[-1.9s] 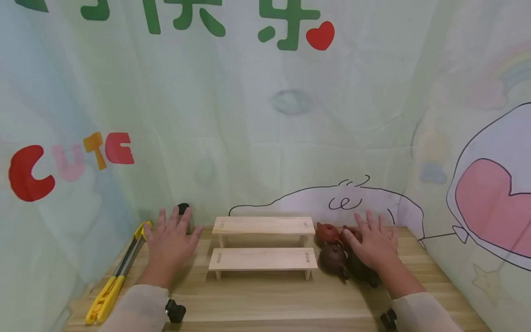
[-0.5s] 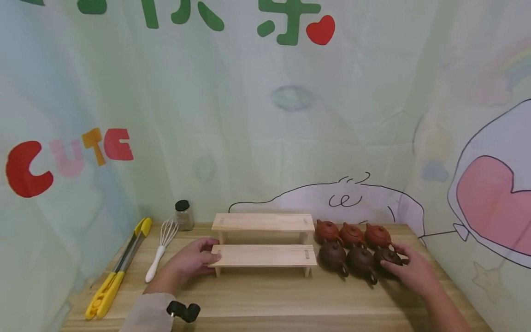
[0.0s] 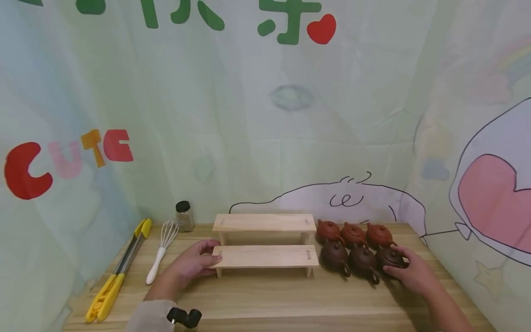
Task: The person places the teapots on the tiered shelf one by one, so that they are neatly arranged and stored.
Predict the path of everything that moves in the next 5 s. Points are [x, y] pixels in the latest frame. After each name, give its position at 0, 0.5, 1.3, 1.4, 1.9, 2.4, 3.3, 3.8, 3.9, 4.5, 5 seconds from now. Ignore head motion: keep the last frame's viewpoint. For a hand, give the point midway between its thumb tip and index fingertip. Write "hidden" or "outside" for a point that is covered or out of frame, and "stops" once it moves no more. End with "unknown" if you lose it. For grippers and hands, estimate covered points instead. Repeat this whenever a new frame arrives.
dark brown clay teapot: [390, 260] [381, 243] [286, 231] [276, 229] [247, 216] [243, 215] stops
right hand: [375, 254] [364, 238] [272, 226] [263, 224] [234, 212] [230, 211] [258, 219] [303, 234] [313, 234] [345, 245] [346, 255]

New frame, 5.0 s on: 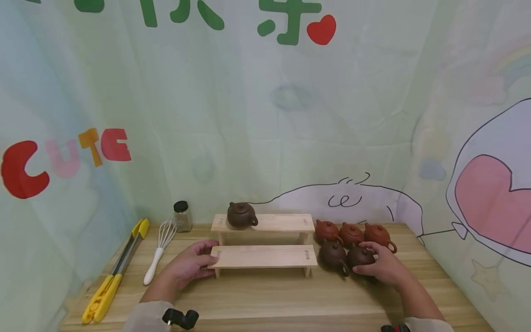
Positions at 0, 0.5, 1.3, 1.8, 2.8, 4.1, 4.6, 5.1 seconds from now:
dark brown clay teapot: [361, 260] [361, 260] [332, 242] [290, 221] [270, 213] stops
right hand: [345, 254] [345, 254] [316, 239] [275, 219] [257, 208] [315, 235] [322, 245] [322, 250]

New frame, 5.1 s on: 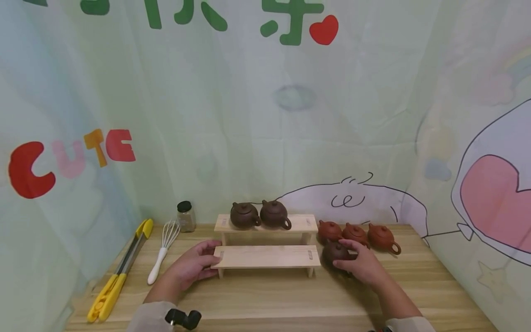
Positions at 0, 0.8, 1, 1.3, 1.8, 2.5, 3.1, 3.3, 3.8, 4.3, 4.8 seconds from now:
dark brown clay teapot: [335, 255] [336, 255] [337, 251] [334, 239] [313, 216] [302, 213] stops
right hand: [325, 250] [325, 250] [325, 246] [324, 235] [302, 212] [291, 208] [306, 211] [326, 219] [376, 225] [371, 229] [369, 230]

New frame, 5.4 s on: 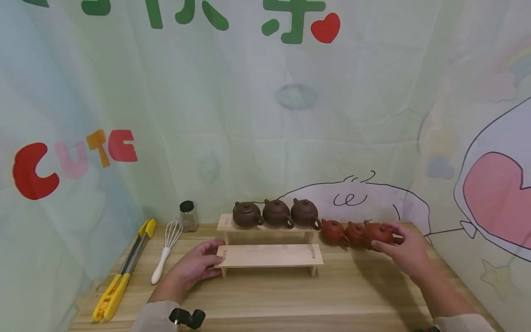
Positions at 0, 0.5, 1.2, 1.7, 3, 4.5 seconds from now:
red clay teapot: [378, 236] [327, 259] [263, 256] [245, 251] stops
right hand: [365, 230] [315, 253] [252, 251] [234, 245] [296, 246] [344, 230]

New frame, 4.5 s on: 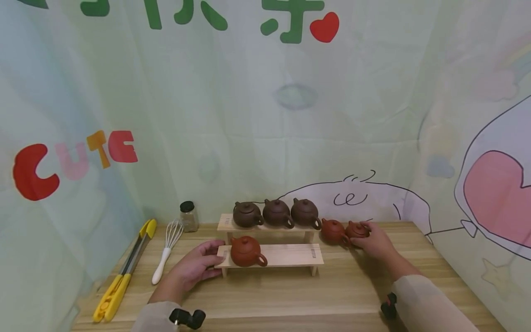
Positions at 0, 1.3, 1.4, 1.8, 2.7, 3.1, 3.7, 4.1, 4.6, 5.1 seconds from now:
red clay teapot: [358, 232] [345, 249] [339, 251] [309, 257] [276, 248] stops
right hand: [345, 230] [332, 245] [326, 247] [297, 254] [263, 245] [265, 243] [307, 244] [332, 240] [328, 229] [320, 225]

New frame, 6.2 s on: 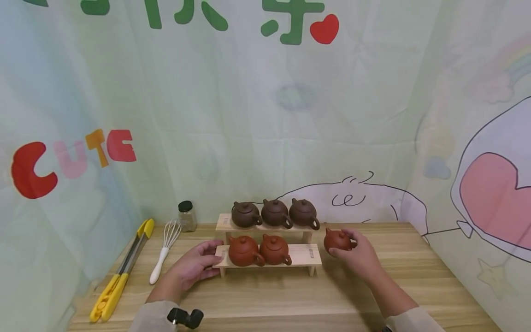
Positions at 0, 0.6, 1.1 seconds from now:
red clay teapot: [337, 242] [329, 252] [307, 249]
right hand: [324, 238] [316, 247] [295, 245]

